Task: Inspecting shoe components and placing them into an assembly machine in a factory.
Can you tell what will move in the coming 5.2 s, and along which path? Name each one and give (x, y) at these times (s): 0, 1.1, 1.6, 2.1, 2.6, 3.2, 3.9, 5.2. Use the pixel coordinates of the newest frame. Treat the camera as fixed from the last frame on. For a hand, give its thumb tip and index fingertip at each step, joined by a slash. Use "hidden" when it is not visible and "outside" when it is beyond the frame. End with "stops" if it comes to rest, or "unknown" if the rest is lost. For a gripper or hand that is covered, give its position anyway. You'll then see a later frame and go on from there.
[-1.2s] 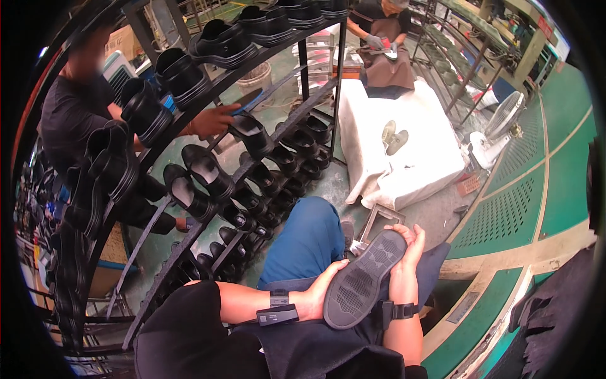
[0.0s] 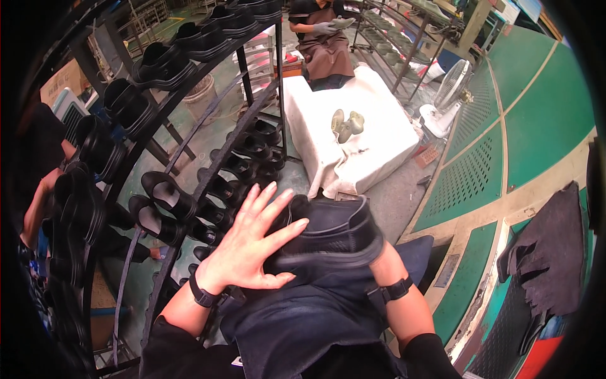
black leather shoe: hidden hidden hidden hidden hidden (511, 311) (364, 273) (334, 274)
left hand: (289, 278)/(302, 223) (229, 189)/(229, 181) (284, 197)/(282, 197) (301, 207)/(298, 206) (302, 208)/(299, 206) (351, 241)/(356, 236) (358, 255)/(370, 264) (350, 228)/(352, 228)
right hand: (348, 202)/(318, 210) (483, 197)/(471, 193) (538, 304)/(539, 301) (534, 299)/(533, 299) (526, 280)/(535, 283) (524, 306)/(527, 300) (410, 238)/(401, 236) (372, 238)/(358, 238)

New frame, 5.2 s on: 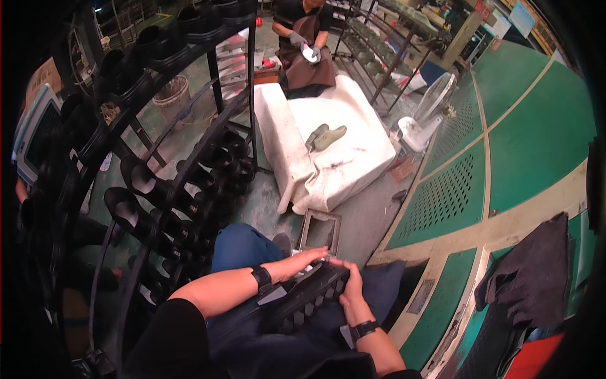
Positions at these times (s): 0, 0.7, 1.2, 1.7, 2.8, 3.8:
black leather shoe: (305, 298) (304, 299) (295, 294) (291, 297) (305, 288) (335, 324)
left hand: (323, 252)/(325, 250) (317, 251)/(324, 251) (320, 250)/(326, 249) (323, 251)/(328, 259) (291, 292)/(311, 295) (270, 359)/(309, 300)
right hand: (346, 262)/(331, 261) (341, 262)/(324, 260) (333, 252)/(322, 250) (319, 261)/(309, 260) (340, 227)/(325, 232) (358, 199)/(341, 199)

